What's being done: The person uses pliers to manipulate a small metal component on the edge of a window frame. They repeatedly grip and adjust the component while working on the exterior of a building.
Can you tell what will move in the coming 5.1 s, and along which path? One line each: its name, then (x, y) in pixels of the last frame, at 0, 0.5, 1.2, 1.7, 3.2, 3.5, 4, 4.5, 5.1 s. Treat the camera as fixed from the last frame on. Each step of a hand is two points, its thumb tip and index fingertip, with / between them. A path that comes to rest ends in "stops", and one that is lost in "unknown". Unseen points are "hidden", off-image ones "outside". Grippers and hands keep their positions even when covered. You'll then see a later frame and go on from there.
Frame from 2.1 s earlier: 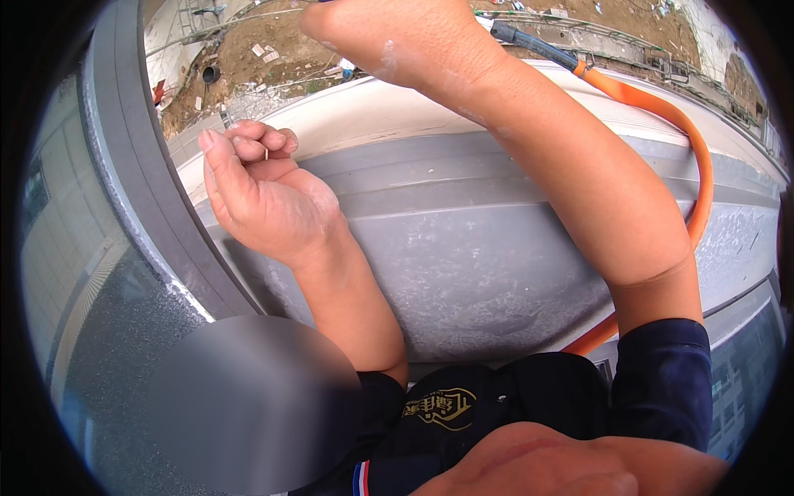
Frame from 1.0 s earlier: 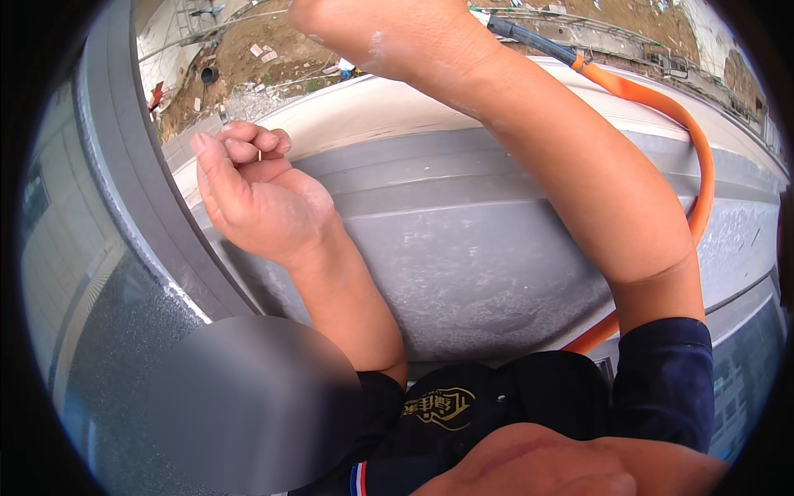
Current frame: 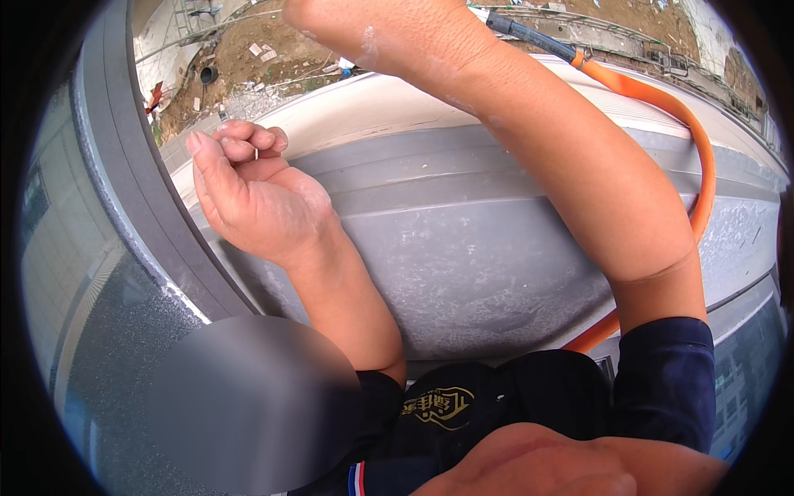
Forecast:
right hand: outside outside outside outside (323, 8)/outside (322, 9)/outside (301, 12)/outside outside outside

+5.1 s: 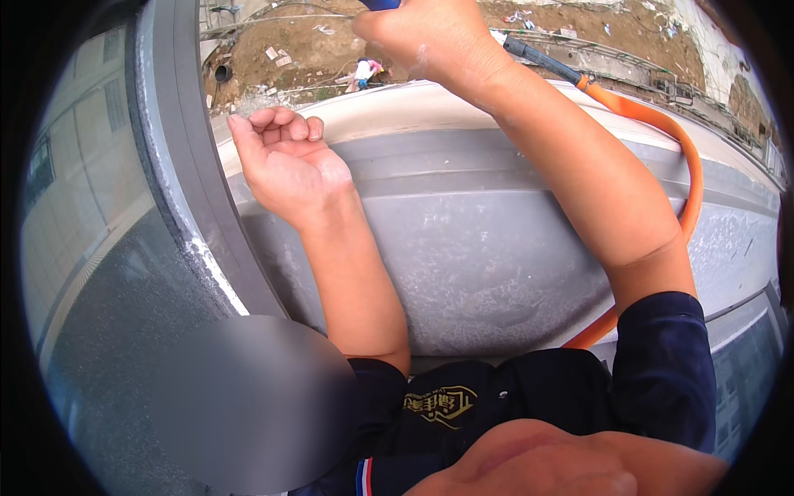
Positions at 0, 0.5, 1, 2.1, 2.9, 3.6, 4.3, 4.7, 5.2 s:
blue-handled pliers: (380, 4) (374, 6) (446, 64) (302, 92) (315, 16) (308, 37) (320, 13) (363, 14) (367, 13)
left hand: (230, 124)/(263, 118) (223, 129)/(261, 122) (226, 123)/(267, 118) (246, 103)/(275, 72) (209, 142)/(262, 112) (214, 135)/(274, 112) (345, 64)/(389, 77) (361, 61)/(399, 76) (449, 109)/(440, 100)
right hand: (357, 2)/outside (366, 5)/outside outside (368, 96)/(345, 74) (363, 53)/(349, 24) (356, 61)/(340, 38) (359, 55)/(359, 24) (366, 34)/outside (376, 21)/outside

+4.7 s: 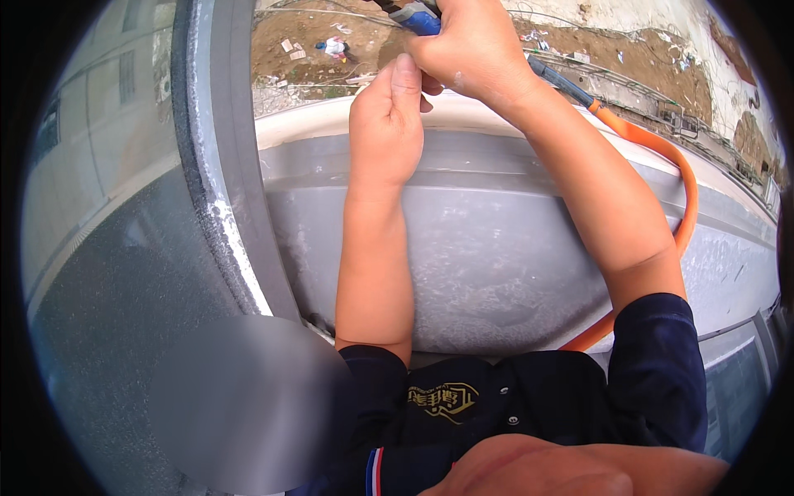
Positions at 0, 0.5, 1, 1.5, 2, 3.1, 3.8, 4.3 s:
blue-handled pliers: (413, 15) (416, 15) (399, 14) (390, 16) (394, 22) (408, 32) hidden hidden
left hand: (407, 57)/(436, 77) (475, 114)/(467, 105) (477, 132)/(464, 122) (476, 131)/(463, 121) (478, 129)/(465, 119) (480, 126)/(463, 121) (481, 126)/(465, 122) (490, 124)/(473, 119)
right hand: (414, 34)/outside (423, 24)/(414, 2) (419, 24)/(419, 6) (414, 23)/(415, 4) (410, 21)/(413, 5) (412, 28)/(415, 9) (408, 26)/(412, 8) (397, 28)/(403, 3)

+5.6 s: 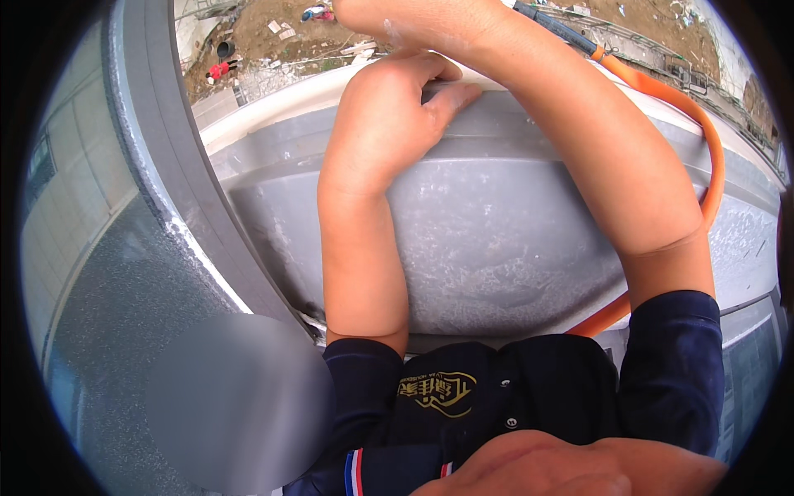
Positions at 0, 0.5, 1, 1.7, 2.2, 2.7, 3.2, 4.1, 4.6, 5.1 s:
left hand: (469, 94)/(451, 84) (474, 92)/(455, 82) (476, 94)/(461, 75) (481, 93)/(463, 81) (477, 96)/(463, 74) (482, 96)/(462, 87) (475, 100)/(460, 77) (473, 91)/(458, 75) (481, 92)/(460, 78) (484, 93)/(465, 76)
right hand: outside outside outside outside outside outside (368, 10)/outside (377, 3)/outside outside outside

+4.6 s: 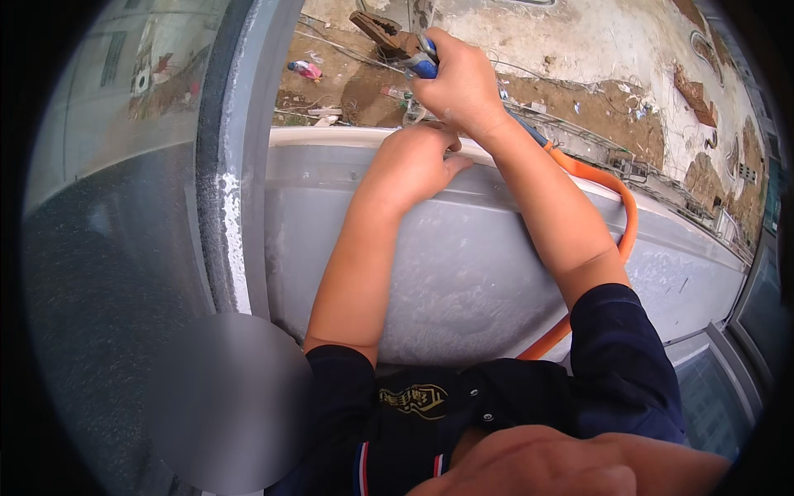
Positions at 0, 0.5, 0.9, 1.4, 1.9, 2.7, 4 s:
blue-handled pliers: (409, 47) (415, 44) (415, 45) (416, 49) (417, 55) (419, 60) (419, 64)

